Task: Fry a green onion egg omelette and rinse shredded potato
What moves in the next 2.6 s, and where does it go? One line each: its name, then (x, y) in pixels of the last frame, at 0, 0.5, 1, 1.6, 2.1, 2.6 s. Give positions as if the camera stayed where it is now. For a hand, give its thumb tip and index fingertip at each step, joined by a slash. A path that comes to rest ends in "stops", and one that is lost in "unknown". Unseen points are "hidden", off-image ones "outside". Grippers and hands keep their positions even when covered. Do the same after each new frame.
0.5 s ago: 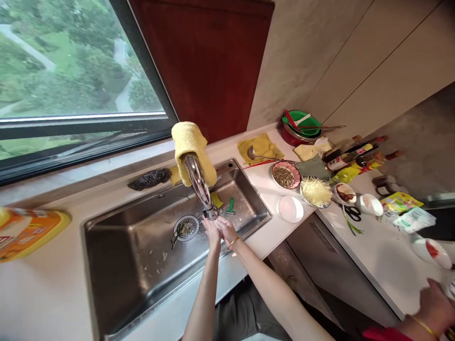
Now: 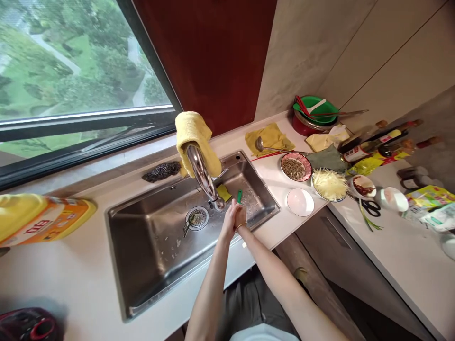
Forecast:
white wipe cloth: hidden hidden (247, 212) (360, 291) outside outside
left hand: (240, 205)/(241, 207) (238, 205)/(242, 214) (246, 216)/(246, 211) (358, 269)/(343, 271) outside outside

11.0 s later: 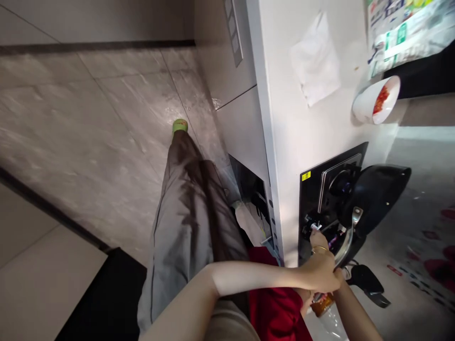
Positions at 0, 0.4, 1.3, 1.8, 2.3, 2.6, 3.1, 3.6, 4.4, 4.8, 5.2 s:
large black frying pan with steel handle: (375, 197) (375, 195) (376, 200) (386, 212) stops
black slotted spatula: (360, 288) (360, 288) (360, 288) (360, 288) (360, 288) (360, 288) (376, 292) (390, 260) (363, 222) (352, 213) (354, 216)
left hand: (339, 274)/(337, 272) (340, 272)/(335, 266) (344, 269)/(332, 259) (367, 278)/(347, 253) (360, 288)/(340, 256) (360, 279)/(341, 249) (367, 289)/(349, 258) (360, 278)/(339, 247) (358, 284)/(329, 253) (353, 276)/(328, 251) (364, 281)/(334, 263)

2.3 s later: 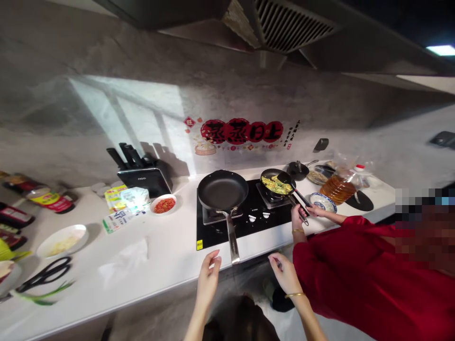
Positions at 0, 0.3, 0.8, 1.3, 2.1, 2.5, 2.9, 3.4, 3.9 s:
black slotted spatula: (291, 186) (291, 186) (290, 174) (262, 172) (235, 196) (233, 200) (234, 200) (232, 199) (230, 191)
left hand: (219, 256)/(218, 252) (223, 247)/(221, 245) (231, 240)/(227, 238) (227, 242)/(223, 242) (227, 247)/(228, 249) (225, 248)/(227, 249) (227, 241)/(233, 247) stops
right hand: (272, 257)/(268, 259) (277, 246)/(273, 249) (313, 205)/(319, 202) (289, 196)/(289, 194) (257, 199)/(255, 201) (252, 203)/(251, 201) (252, 203)/(253, 200) (247, 199)/(247, 197) (244, 191)/(244, 189)

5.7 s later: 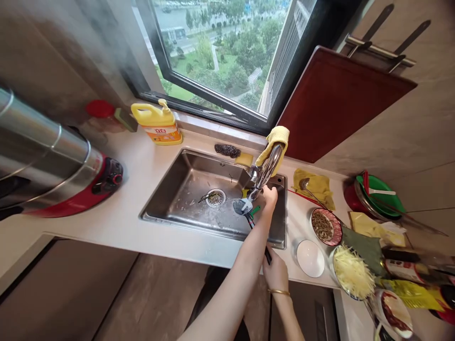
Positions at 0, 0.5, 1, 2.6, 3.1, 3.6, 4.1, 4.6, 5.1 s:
black slotted spatula: (245, 213) (243, 216) (266, 250) hidden hidden hidden hidden hidden hidden
chrome faucet lever: (260, 189) (265, 185) (271, 180) hidden hidden hidden hidden hidden hidden
right hand: (264, 253)/(260, 249) (265, 259)/(268, 281) (270, 276)/(263, 278) unknown

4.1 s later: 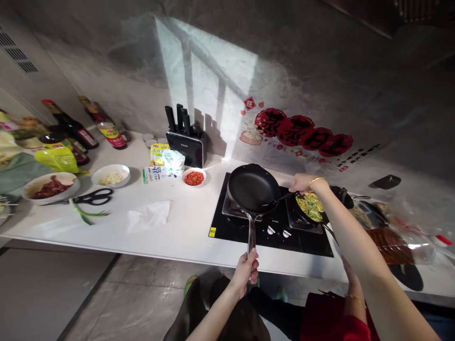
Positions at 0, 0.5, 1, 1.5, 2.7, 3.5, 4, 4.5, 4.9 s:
black slotted spatula: (271, 201) (255, 201) (249, 188) (256, 183) (248, 194) (257, 182) (266, 187) (265, 190) (256, 184)
right hand: (291, 190)/(294, 192) (277, 193)/(276, 193) (270, 192)/(268, 191) (270, 189)/(269, 188) (270, 193)/(271, 195) (271, 188)/(272, 190) (276, 190)/(278, 195) (277, 197)/(281, 201) (268, 196)/(270, 202)

